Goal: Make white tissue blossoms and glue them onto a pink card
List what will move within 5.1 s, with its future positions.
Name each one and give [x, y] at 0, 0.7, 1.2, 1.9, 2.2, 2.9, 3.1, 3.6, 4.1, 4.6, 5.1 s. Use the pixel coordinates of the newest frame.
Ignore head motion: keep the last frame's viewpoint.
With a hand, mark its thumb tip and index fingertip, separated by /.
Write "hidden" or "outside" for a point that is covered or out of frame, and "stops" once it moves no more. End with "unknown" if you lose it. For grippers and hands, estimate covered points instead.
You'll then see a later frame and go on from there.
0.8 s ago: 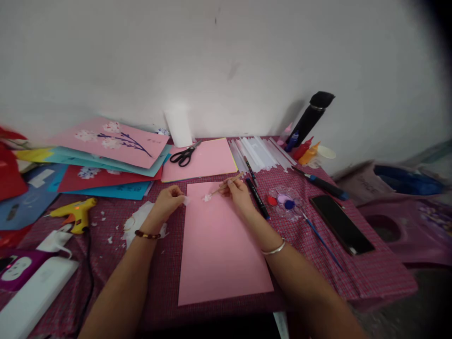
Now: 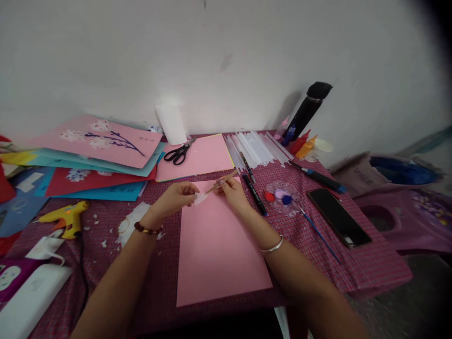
thin wooden stick: [221, 183] [225, 181] [242, 178] [231, 187] stops
small white tissue square: [199, 199] [203, 192] [211, 196] [213, 197] [213, 197] [208, 196] [202, 197] [203, 198] [209, 198] stops
left hand: [198, 198]/[200, 197] [203, 190]/[203, 189] [207, 194]/[206, 197] [208, 194]/[206, 199] [208, 194]/[207, 198] [204, 189]/[205, 187] [195, 197]/[197, 187] [197, 200]/[202, 187] [203, 198]/[206, 199] [199, 198]/[207, 194] [204, 196]/[205, 198]
right hand: [219, 180]/[219, 182] [226, 177]/[225, 178] [243, 176]/[241, 175] [232, 184]/[228, 185] [231, 184]/[227, 185] [226, 186]/[223, 187] [225, 186]/[222, 187] [227, 183]/[224, 185] stops

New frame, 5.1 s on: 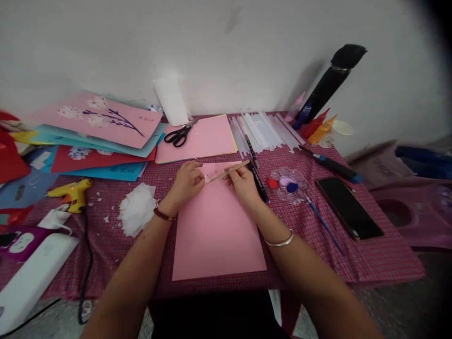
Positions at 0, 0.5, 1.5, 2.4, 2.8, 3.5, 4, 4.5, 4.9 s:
left hand: [203, 179]/[204, 181] [199, 176]/[202, 174] [202, 179]/[201, 182] [203, 178]/[201, 182] [203, 175]/[200, 184] [195, 167]/[199, 175] [112, 198]/[112, 209] [126, 200]/[131, 200] [132, 197]/[131, 200]

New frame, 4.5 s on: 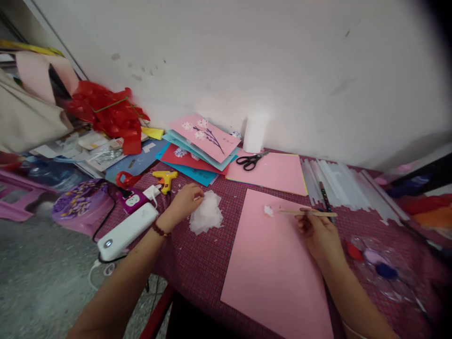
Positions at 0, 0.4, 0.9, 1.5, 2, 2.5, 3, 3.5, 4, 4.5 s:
thin wooden stick: [305, 213] [307, 212] [303, 211] [308, 211] [282, 186] [275, 188] [272, 188] [271, 189] [286, 191] [286, 205]
small white tissue square: hidden [210, 196] [244, 198] [262, 203] [263, 202] [265, 203] [266, 204] [268, 204] [268, 204] [266, 207]
left hand: [202, 198]/[203, 199] [207, 198]/[206, 200] [239, 196]/[238, 197] [250, 206]/[255, 204] [255, 210]/[260, 200] [258, 211]/[264, 201] [259, 209]/[264, 200] [262, 208]/[267, 200] [261, 206]/[267, 202] [260, 204]/[265, 202]
right hand: [307, 212]/[304, 210] [307, 212]/[303, 211] [308, 211]/[302, 211] [312, 208]/[305, 209] [285, 180]/[279, 186] [276, 183]/[272, 190] [272, 185]/[269, 191] [271, 186]/[268, 192] [292, 181]/[287, 186] [288, 204]/[284, 204]

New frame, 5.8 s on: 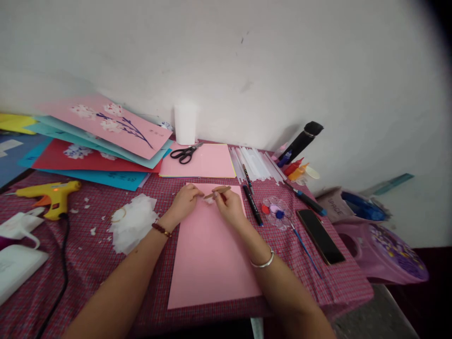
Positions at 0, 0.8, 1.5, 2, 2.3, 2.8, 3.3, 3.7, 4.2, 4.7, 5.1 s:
thin wooden stick: [217, 192] [232, 190] [229, 189] [232, 192] [233, 192] [231, 193] [233, 192] [234, 192] [232, 192] [230, 189] [213, 175]
small white tissue square: hidden hidden hidden hidden hidden [134, 206] [140, 197] [137, 197] [169, 198] [194, 199] [199, 199]
left hand: [194, 196]/[204, 196] [195, 197]/[203, 199] [195, 195]/[202, 195] [125, 195]/[124, 200] [135, 219]/[140, 203] [131, 209]/[132, 213] [136, 200]/[136, 203] [136, 198]/[137, 191] [190, 194]/[192, 198] [191, 203]/[195, 205] [197, 205]/[200, 207]
right hand: [217, 194]/[212, 192] [232, 187]/[230, 189] [229, 185]/[226, 187] [232, 188]/[230, 191] [232, 189]/[230, 192] [231, 189]/[229, 191] [231, 188]/[229, 191] [232, 188]/[229, 191] [233, 188]/[230, 191] [232, 183]/[230, 186] [213, 173]/[210, 177]

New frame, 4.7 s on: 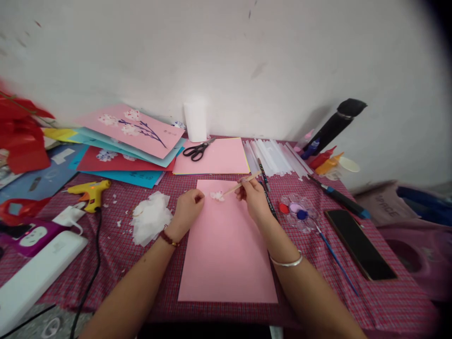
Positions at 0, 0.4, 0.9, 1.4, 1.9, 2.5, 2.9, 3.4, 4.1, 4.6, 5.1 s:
thin wooden stick: [240, 186] [221, 172] [213, 178] [211, 179] [210, 179] [230, 170] [240, 190] [235, 189] [233, 190] [242, 189] [242, 191]
left hand: [202, 200]/[205, 202] [207, 202]/[210, 204] [207, 202]/[211, 204] [206, 201]/[210, 198] [202, 201]/[209, 196] [203, 202]/[208, 196] [199, 195]/[202, 192] [199, 196]/[203, 193] [201, 201]/[207, 199] [133, 210]/[138, 207] [135, 203]/[136, 207]
right hand: [242, 179]/[240, 182] [220, 170]/[218, 173] [211, 176]/[211, 179] [209, 179]/[210, 180] [209, 180]/[210, 181] [229, 165]/[227, 170] [240, 186]/[239, 188] [234, 187]/[233, 189] [233, 188]/[235, 189] [241, 188]/[240, 188] [242, 190]/[241, 190]

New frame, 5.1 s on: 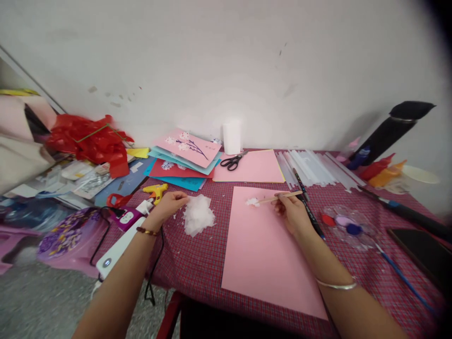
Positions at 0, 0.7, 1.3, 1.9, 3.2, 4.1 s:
small white tissue square: [191, 201] [243, 193] [239, 197] [236, 197] [256, 203] [251, 202]
left hand: [189, 200]/[189, 203] [244, 192]/[243, 192] [240, 195]/[237, 191] [235, 195]/[234, 195] [257, 199]/[255, 198] [241, 195]/[243, 194]

